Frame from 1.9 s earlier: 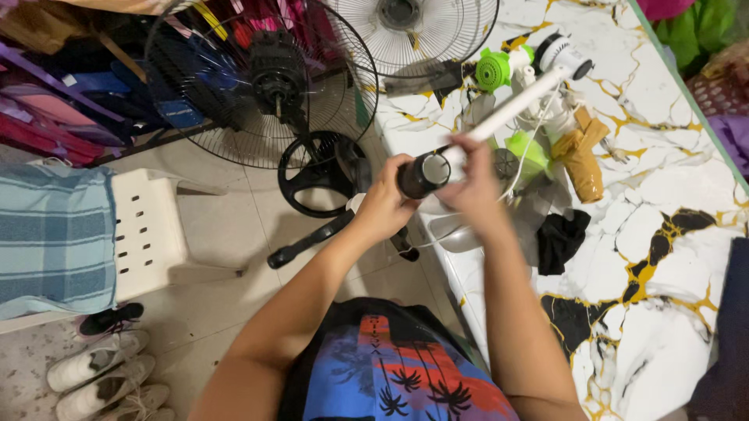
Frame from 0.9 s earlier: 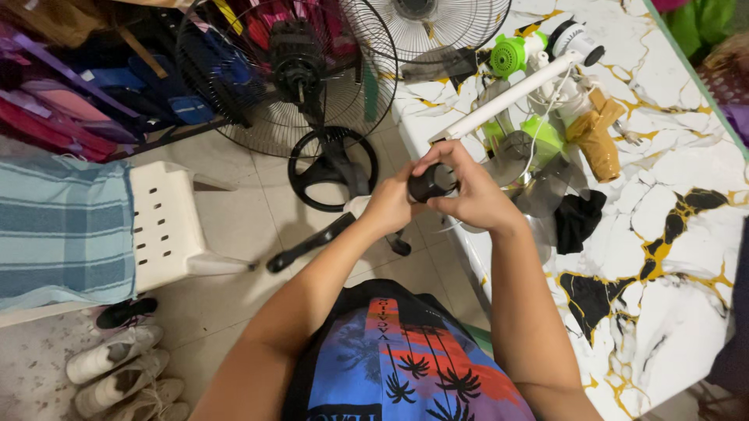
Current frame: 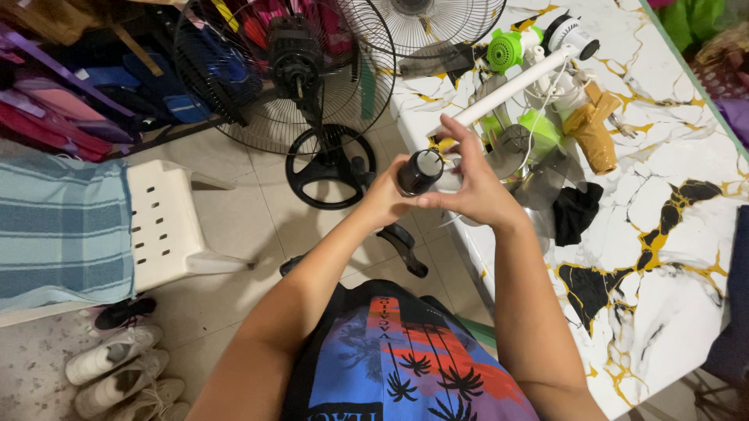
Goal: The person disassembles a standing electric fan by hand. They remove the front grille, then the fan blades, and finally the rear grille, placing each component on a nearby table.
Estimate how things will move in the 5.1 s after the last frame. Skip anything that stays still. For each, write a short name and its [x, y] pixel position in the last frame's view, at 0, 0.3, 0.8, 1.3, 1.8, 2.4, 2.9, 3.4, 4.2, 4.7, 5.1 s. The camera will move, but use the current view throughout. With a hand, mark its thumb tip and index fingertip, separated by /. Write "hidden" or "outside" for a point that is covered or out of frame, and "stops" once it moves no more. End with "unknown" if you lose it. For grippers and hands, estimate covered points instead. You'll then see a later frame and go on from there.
black locking collar: [420, 172] [431, 167] [433, 164] [451, 152] [454, 160] [447, 184] [449, 177] [450, 175] [442, 170] [443, 170] [471, 166]
white fan stand pole: [398, 195] [394, 218] [402, 220] [415, 173] [378, 182] [371, 196] [380, 193] [384, 193] [385, 191] [392, 194] [402, 194]
black curved stand leg: [404, 248] [415, 255] [433, 255] [397, 240] hidden hidden hidden hidden hidden hidden hidden
black curved stand leg: [293, 265] [323, 256] [371, 241] [325, 214] [278, 185] [267, 173] [275, 177] [288, 176] [287, 159] [301, 159] [310, 176]
left hand: [428, 197]/[418, 165] [432, 195]/[412, 152] [439, 192]/[414, 146] [443, 183]/[428, 155] [425, 184]/[423, 153] [418, 209]/[426, 179] [422, 204]/[434, 169] [422, 207]/[432, 172] [419, 208]/[424, 185] [420, 214]/[426, 191] [433, 204]/[444, 172]
right hand: [424, 205]/[442, 123] [407, 192]/[449, 120] [419, 188]/[457, 113] [453, 171]/[468, 101] [448, 172]/[447, 141] [448, 178]/[468, 174] [449, 196]/[453, 169] [452, 199]/[446, 167] [446, 175]/[467, 201] [446, 191]/[464, 206] [452, 186]/[476, 159]

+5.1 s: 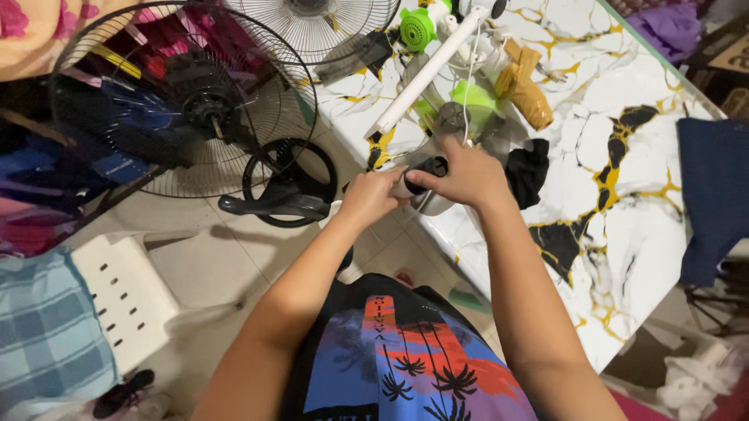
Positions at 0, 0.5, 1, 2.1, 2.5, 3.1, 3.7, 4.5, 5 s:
black locking collar: [425, 174] [431, 177] [426, 180] [456, 76] stops
white fan stand pole: [372, 199] [364, 205] [360, 207] [407, 159] [409, 126] [266, 68] [203, 84] [287, 33] outside
black curved stand leg: hidden hidden hidden [341, 248] [319, 236] [211, 272] [270, 277] [322, 209] [441, 95]
black curved stand leg: hidden hidden hidden hidden hidden [358, 211] [388, 191] [450, 69] [460, 11]
black curved stand leg: [275, 207] [262, 209] [255, 210] [275, 188] [271, 162] hidden hidden hidden [338, 74]
left hand: [405, 201]/[407, 167] [407, 205]/[407, 176] [404, 209]/[401, 185] [412, 181]/[414, 153] [397, 148]/[395, 113] [298, 133]/[273, 115] [268, 111]/[252, 107] outside outside
right hand: [418, 181]/[434, 148] [425, 175]/[447, 158] [423, 179]/[444, 164] [445, 155]/[444, 130] [377, 155]/[381, 146] [324, 197]/[332, 144] [319, 177]/[336, 154] [315, 181]/[364, 116] [420, 116]/[444, 69]

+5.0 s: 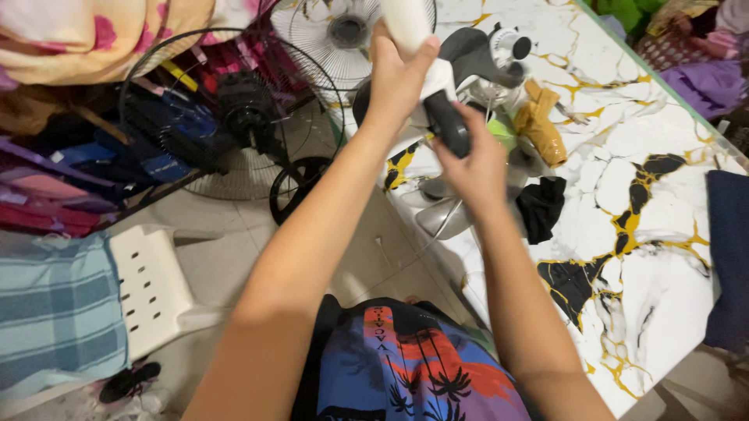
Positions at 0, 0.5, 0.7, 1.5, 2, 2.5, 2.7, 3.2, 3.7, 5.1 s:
white fan stand pole: [415, 41] outside [486, 1] [343, 54] [328, 75] [336, 70] [347, 70] [355, 69] [328, 75] [380, 49]
black curved stand leg: [448, 125] [510, 141] [564, 181] [571, 208] stops
black curved stand leg: [477, 56] [476, 73] [476, 80] [474, 107] [467, 142] [466, 138] [470, 143] [493, 168] [497, 168] [540, 125]
black curved stand leg: [363, 103] [359, 20] [431, 133] [365, 173] [355, 209] [346, 196] [352, 203] hidden hidden [438, 117]
left hand: [432, 39]/[394, 11] outside outside [328, 31]/[345, 30] [360, 84]/[336, 76] [360, 72]/[332, 58] [374, 73]/[343, 48] [389, 83]/[351, 43] [367, 94]/[330, 75] [389, 42]/[378, 12]
right hand: [435, 145]/[459, 105] [498, 163]/[523, 128] [495, 161]/[512, 119] [426, 148]/[459, 53] [409, 172]/[415, 104] [408, 162]/[422, 99] [415, 167]/[427, 103] [415, 164]/[444, 138] [404, 146]/[428, 133] [491, 150]/[503, 127]

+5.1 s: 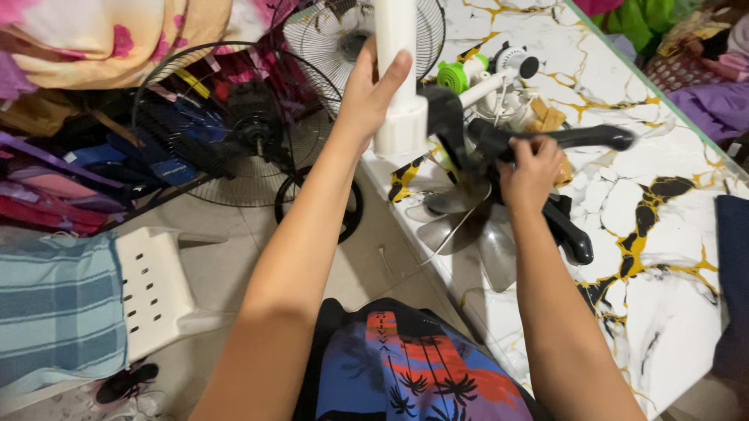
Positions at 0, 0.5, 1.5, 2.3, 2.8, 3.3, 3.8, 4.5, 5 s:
white fan stand pole: [397, 64] [370, 68] [425, 92] [527, 136] [541, 119] [518, 127] stops
black curved stand leg: [550, 140] [562, 151] stops
black curved stand leg: [451, 131] [449, 140] [534, 211] [590, 176] [602, 181] [611, 205] stops
black cloth: hidden hidden hidden [557, 240] [557, 240] [557, 240] [557, 240] [557, 240] [545, 227]
translucent gray fan blades: [474, 222] [474, 222] [474, 222] [474, 222] [474, 222] [474, 222] [552, 241] [497, 214] [497, 212]
left hand: [405, 58]/[396, 29] [351, 56]/[376, 58] [430, 119]/[427, 117] [531, 149]/[516, 131] [543, 162]/[532, 134] [559, 219]/[556, 221] [539, 269]/[548, 250] [450, 213]/[453, 204] [491, 204]/[490, 170]
right hand: [501, 164]/[513, 142] [437, 117]/[444, 106] [494, 201]/[503, 172] [554, 191]/[588, 170] [563, 190]/[596, 162] [562, 239]/[556, 250] [554, 262]/[555, 258] [447, 213]/[458, 187] [516, 231]/[527, 226]

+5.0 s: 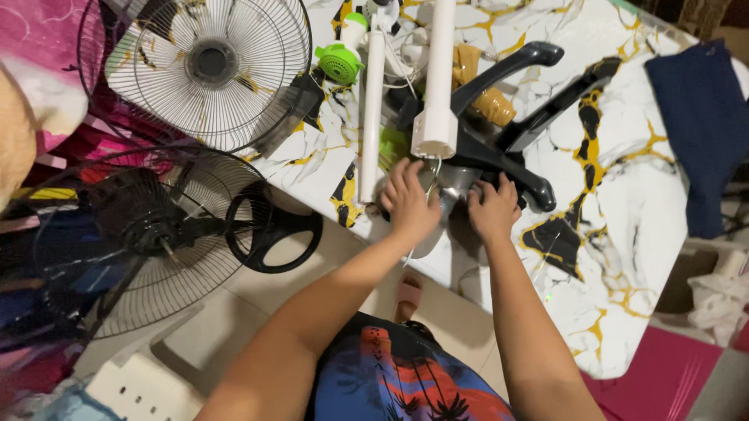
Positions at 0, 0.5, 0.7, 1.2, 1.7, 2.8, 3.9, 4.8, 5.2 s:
black cloth: [497, 181] [474, 206] [441, 213] [315, 298] [204, 338] outside [173, 192] [69, 214] [46, 325]
translucent gray fan blades: [445, 205] [416, 215] stops
black standing fan with rear grille: [140, 216] [140, 216] [140, 216] [140, 216] [140, 216] [140, 216] [124, 233] [125, 226] [130, 230]
left hand: [435, 196]/[416, 162] [445, 176]/[450, 172] [419, 188]/[416, 196] [305, 286]/[287, 272] [203, 318]/[193, 310] outside outside outside outside
right hand: [471, 195]/[479, 183] [497, 180]/[497, 169] [472, 187]/[459, 179] [311, 247]/[319, 244] [234, 324]/[233, 301] [47, 208]/[49, 169] [169, 193]/[188, 178] [86, 216]/[101, 194] [64, 348]/[52, 324]

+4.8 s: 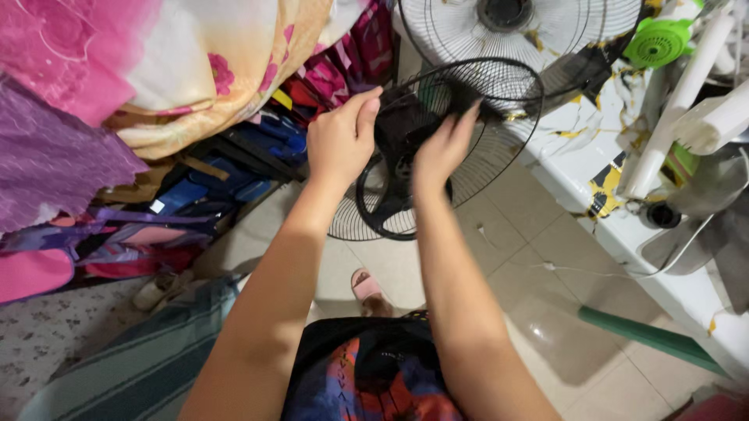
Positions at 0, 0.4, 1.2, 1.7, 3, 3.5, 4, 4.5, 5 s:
black cloth: [462, 105] [352, 205] [396, 186] [394, 111] [475, 113] [488, 114] [441, 127] [427, 197] [442, 180]
black standing fan with rear grille: [407, 134] [413, 141] [414, 125] [411, 118] [409, 129] [409, 132] [430, 134] [425, 122] [430, 124]
left hand: [376, 100]/[379, 91] [371, 110]/[371, 96] [325, 154]/[327, 138] [321, 154]/[325, 143] [407, 57]/[418, 46] [411, 57]/[414, 51] [440, 63]/[448, 41] [398, 69]/[439, 31] [401, 78]/[439, 40]
right hand: [449, 112]/[470, 95] [332, 231]/[332, 205] [397, 204]/[382, 182] [395, 142]/[385, 126] [459, 144]/[476, 117] [451, 153]/[465, 125] [400, 131]/[431, 112] [405, 209]/[423, 178] [437, 174]/[450, 173]

